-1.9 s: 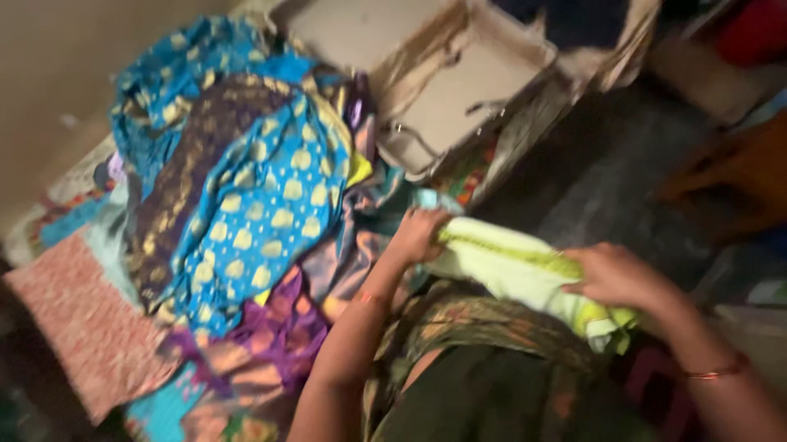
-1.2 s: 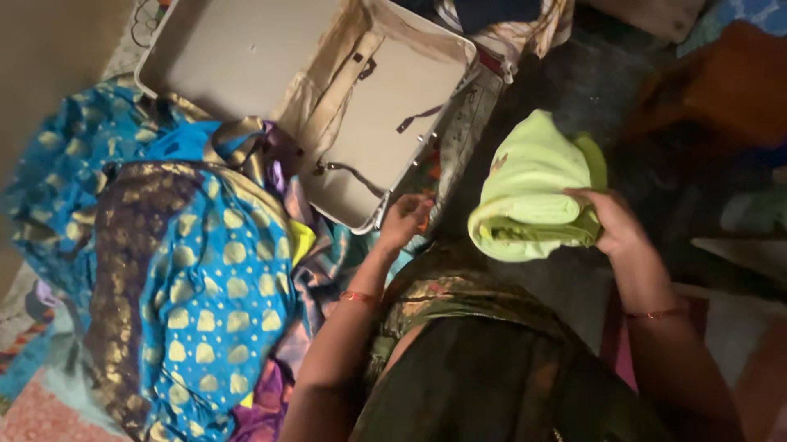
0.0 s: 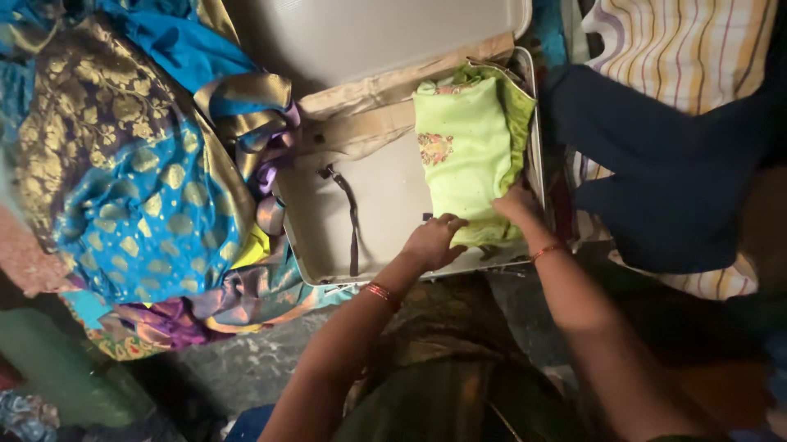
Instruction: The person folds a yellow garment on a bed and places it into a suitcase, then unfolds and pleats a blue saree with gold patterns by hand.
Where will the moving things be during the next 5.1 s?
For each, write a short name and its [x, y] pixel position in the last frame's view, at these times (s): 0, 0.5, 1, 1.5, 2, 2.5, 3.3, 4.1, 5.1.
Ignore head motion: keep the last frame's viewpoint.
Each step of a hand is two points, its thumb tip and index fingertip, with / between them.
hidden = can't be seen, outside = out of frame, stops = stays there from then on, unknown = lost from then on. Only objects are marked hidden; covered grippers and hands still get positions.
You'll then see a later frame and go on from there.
folded pale yellow-green garment: [473, 157] [469, 190] [462, 199] [446, 248] stops
blue saree with gold patterns: [129, 160] [129, 160] [129, 160] [129, 160] [129, 160] [129, 160] [129, 160] [161, 216] [85, 334]
left hand: [465, 249]/[466, 220] [446, 256]/[442, 231] [423, 296]/[422, 274] [418, 331]/[407, 304] outside/[256, 426] outside [77, 387]/[84, 365] [95, 262]/[101, 256] outside
right hand: [491, 197]/[521, 172] [439, 213]/[429, 167] [477, 242]/[470, 174] [434, 299]/[432, 260] [295, 435]/[282, 405] outside [85, 383]/[58, 366] [142, 366]/[138, 342] outside

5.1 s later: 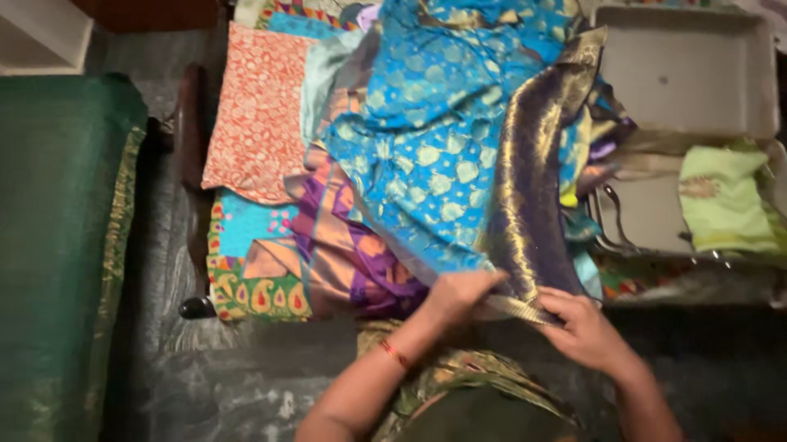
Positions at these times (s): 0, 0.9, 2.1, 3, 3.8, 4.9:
blue saree with gold patterns: [467, 153] [513, 212] [479, 318] [520, 368] [496, 357] [470, 352]
left hand: [496, 296]/[503, 272] [474, 389]/[481, 377] outside outside outside outside
right hand: [542, 323]/[535, 306] [481, 407]/[490, 361] outside outside outside outside

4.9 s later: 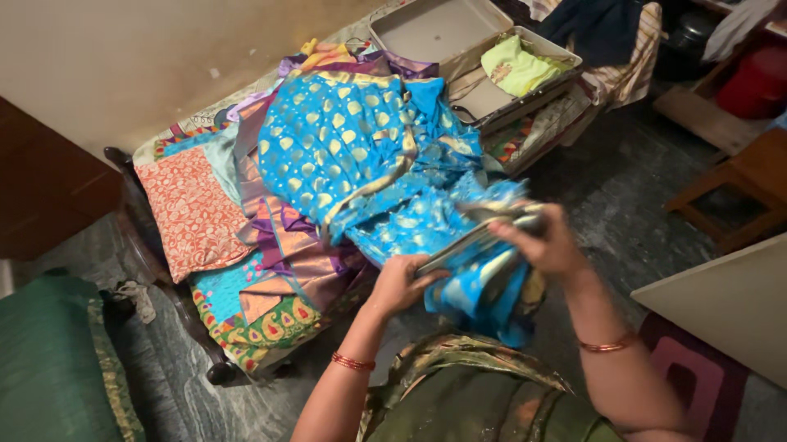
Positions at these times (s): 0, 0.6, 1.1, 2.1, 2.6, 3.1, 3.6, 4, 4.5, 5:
blue saree with gold patterns: [393, 190] [388, 203] [432, 213] [411, 212] [405, 208] [414, 270] outside outside outside [469, 387]
left hand: [440, 277]/[440, 267] [448, 264]/[450, 258] [410, 277]/[404, 283] [457, 270]/[458, 266] [440, 309]/[438, 296] [336, 344]/[315, 328] outside outside outside/[403, 428] [361, 378]/[361, 368]
right hand: [501, 233]/[500, 227] [451, 282]/[444, 268] [602, 199]/[600, 199] [471, 276]/[471, 262] [456, 290]/[460, 286] [490, 340]/[492, 337] outside outside outside/[432, 430] [527, 347]/[528, 340]

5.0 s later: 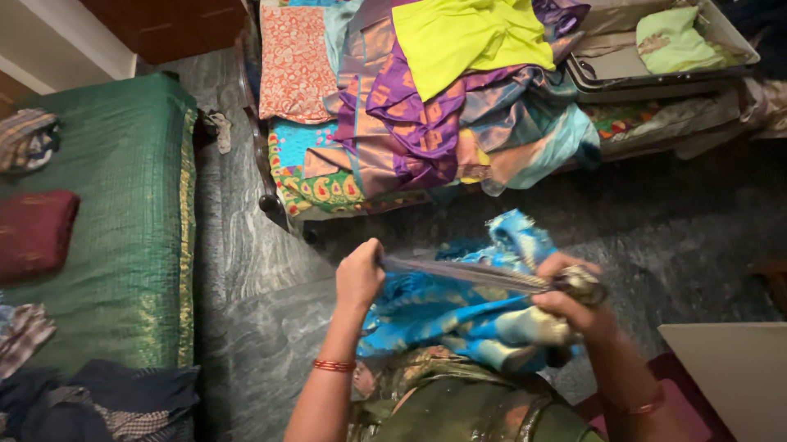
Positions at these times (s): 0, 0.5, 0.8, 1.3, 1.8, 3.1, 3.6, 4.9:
blue saree with gold patterns: [467, 307] [488, 309] [478, 318] [520, 283] [464, 291] [474, 262] [476, 253] [462, 263]
left hand: [376, 259]/[381, 251] [475, 294]/[490, 287] [479, 291]/[478, 281] [430, 300]/[419, 296] [469, 271]/[476, 263] [457, 228]/[456, 219] [383, 256]/[373, 258] [367, 233]/[364, 233]
right hand: [542, 295]/[546, 289] [507, 292]/[495, 270] [484, 303]/[481, 289] [600, 244]/[607, 245] [473, 284]/[477, 273] [494, 229]/[491, 206] [566, 189]/[562, 182] [540, 205]/[543, 192]

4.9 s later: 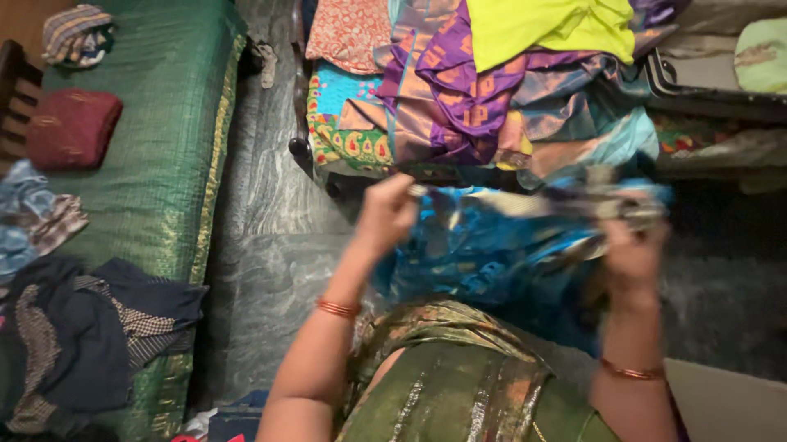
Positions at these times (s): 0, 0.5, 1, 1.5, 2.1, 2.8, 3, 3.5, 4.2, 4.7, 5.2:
blue saree with gold patterns: [504, 252] [495, 270] [530, 273] [509, 220] [408, 128] outside outside outside outside outside outside
left hand: [413, 200]/[411, 199] [448, 279]/[442, 269] [508, 239]/[506, 237] [413, 200]/[416, 197] [397, 106]/[395, 101] outside outside outside outside outside outside
right hand: [604, 211]/[611, 198] [552, 242]/[545, 221] [570, 257]/[568, 238] [593, 182]/[591, 166] [457, 132]/[464, 120] outside outside outside outside outside outside

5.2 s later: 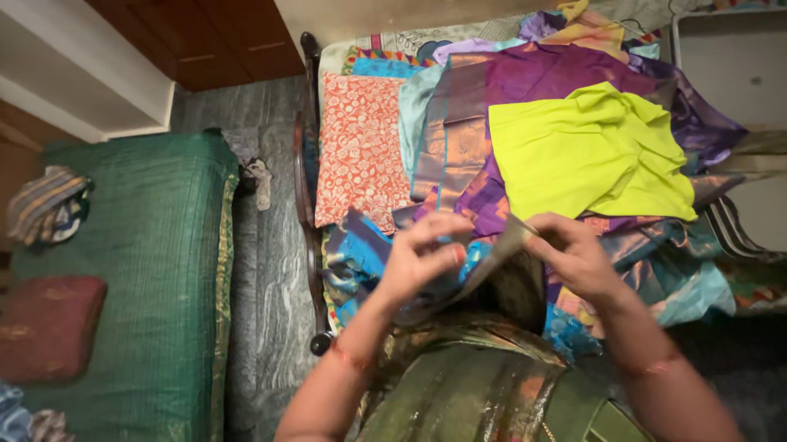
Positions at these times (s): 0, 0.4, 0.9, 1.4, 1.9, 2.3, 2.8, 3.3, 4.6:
blue saree with gold patterns: [449, 276] [430, 280] [416, 286] [407, 292] [402, 295] [414, 285] [493, 284] [499, 266] [477, 260]
left hand: [458, 251]/[463, 230] [459, 242]/[463, 225] [456, 251]/[461, 242] [418, 280]/[414, 272] [388, 298]/[390, 288] [402, 296]/[392, 291] [392, 281]/[385, 280] [363, 180]/[365, 174] [448, 246]/[444, 238]
right hand: [522, 247]/[515, 237] [483, 250]/[479, 242] [469, 249]/[472, 235] [476, 243]/[477, 237] [494, 226]/[498, 222] [538, 191]/[542, 190] [722, 135]/[726, 136] [775, 154]/[779, 153] [523, 205]/[542, 213]

